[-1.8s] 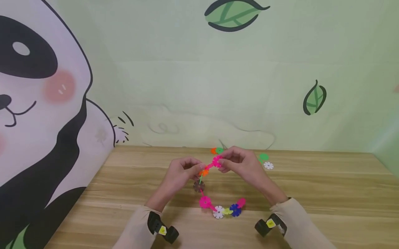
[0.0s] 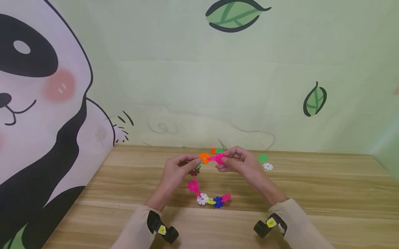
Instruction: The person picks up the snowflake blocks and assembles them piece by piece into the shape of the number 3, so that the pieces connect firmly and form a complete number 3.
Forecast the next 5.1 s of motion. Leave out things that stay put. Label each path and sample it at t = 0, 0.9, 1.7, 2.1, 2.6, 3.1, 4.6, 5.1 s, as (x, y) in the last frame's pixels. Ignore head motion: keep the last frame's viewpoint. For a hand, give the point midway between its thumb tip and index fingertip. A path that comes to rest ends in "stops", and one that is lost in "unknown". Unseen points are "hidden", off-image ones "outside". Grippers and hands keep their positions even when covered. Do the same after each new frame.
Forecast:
multicolored snowflake block chain: (196, 181) (190, 182) (190, 186) (191, 187) (192, 188) (193, 189) (191, 194) (190, 192)
pink snowflake block: (221, 159) (222, 164) (225, 173) (227, 175) (229, 177) (230, 178) (232, 192) (230, 188)
orange snowflake block: (255, 164) (255, 164) (255, 164) (254, 164) (252, 160) (226, 155) (217, 168) (213, 167)
left hand: (198, 157) (199, 158) (202, 162) (204, 163) (205, 165) (206, 165) (210, 172) (208, 169)
right hand: (218, 156) (236, 145) (248, 159) (249, 161) (245, 155) (222, 150) (214, 160) (210, 162)

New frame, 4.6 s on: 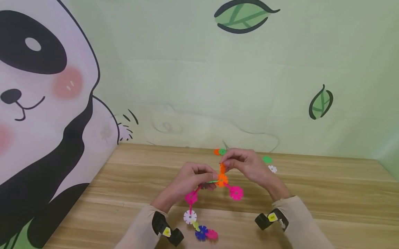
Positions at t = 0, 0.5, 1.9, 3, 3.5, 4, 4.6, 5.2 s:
pink snowflake block: (236, 193) (234, 189) (228, 182) (229, 187) (228, 184) (229, 178) (227, 181) (230, 185)
orange snowflake block: (223, 169) (218, 167) (213, 164) (213, 166) (213, 165) (211, 163) (211, 164) (214, 166)
left hand: (214, 172) (212, 170) (208, 166) (209, 167) (208, 166) (207, 165) (208, 167) (211, 169)
right hand: (218, 160) (215, 162) (209, 166) (209, 167) (209, 166) (219, 152) (251, 149) (254, 161)

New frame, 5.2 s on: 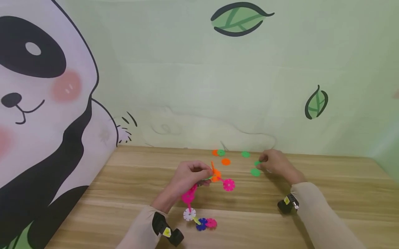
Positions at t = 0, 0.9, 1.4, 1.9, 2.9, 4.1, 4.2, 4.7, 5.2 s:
pink snowflake block: (229, 185) (230, 189) (231, 191) (232, 193) (232, 195) (229, 188) (228, 188) (226, 185) (227, 189)
orange snowflake block: (213, 166) (215, 169) (216, 170) (218, 172) (218, 173) (214, 169) stops
green snowflake block: (258, 163) (226, 154) (219, 160) (219, 159) (218, 161) (213, 158) (212, 158) (211, 155) (210, 157)
right hand: (252, 161) (224, 149) (216, 154) (216, 154) (215, 156) (211, 162) (211, 163) (208, 163) (207, 163)

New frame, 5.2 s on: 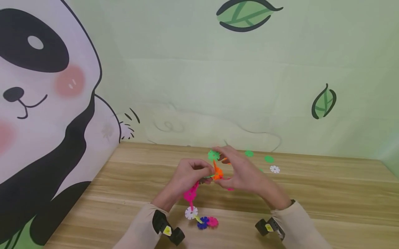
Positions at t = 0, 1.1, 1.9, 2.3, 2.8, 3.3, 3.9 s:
multicolored snowflake block chain: (193, 192) (197, 190) (207, 195) stops
pink snowflake block: (230, 188) (233, 186) (239, 182) stops
left hand: (211, 167) (214, 167) (210, 160) (210, 160) stops
right hand: (210, 162) (215, 155) (215, 157) (215, 158) (221, 153) (234, 146) (231, 151)

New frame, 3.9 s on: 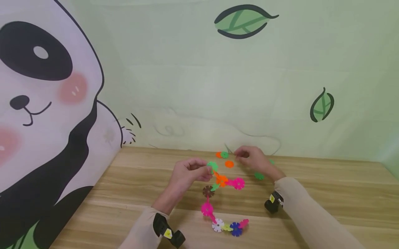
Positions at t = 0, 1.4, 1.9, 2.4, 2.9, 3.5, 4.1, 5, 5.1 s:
multicolored snowflake block chain: (209, 200) (210, 203) (208, 205) (205, 205) (209, 204) (207, 204) (205, 203) (215, 205) (216, 205)
pink snowflake block: (239, 183) (241, 187) (241, 193) (239, 197) (240, 187) (238, 189) (236, 189) (238, 183) (239, 183)
orange snowflake block: (229, 164) (223, 160) (221, 163) (220, 164) (216, 160) stops
right hand: (231, 154) (221, 156) (220, 158) (218, 161) (212, 159) stops

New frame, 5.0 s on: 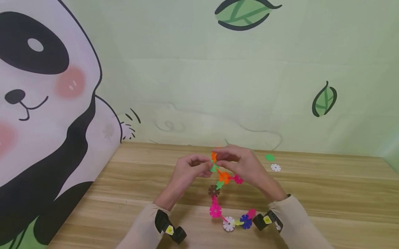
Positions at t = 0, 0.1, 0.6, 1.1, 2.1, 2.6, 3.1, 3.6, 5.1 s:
pink snowflake block: (239, 179) (239, 179) (242, 177) (242, 177) (243, 178) (244, 179) (246, 179) (245, 179) (246, 186)
orange snowflake block: (219, 172) (220, 173) (220, 175) (220, 175) (220, 176) (221, 177) (222, 177) (222, 176) (223, 180)
green snowflake block: hidden hidden hidden (250, 153) (251, 157) (250, 159) (237, 146) (225, 149) (218, 154)
right hand: (211, 156) (211, 156) (216, 152) (234, 140) (243, 155) (240, 152) (234, 142) (221, 144) (216, 149)

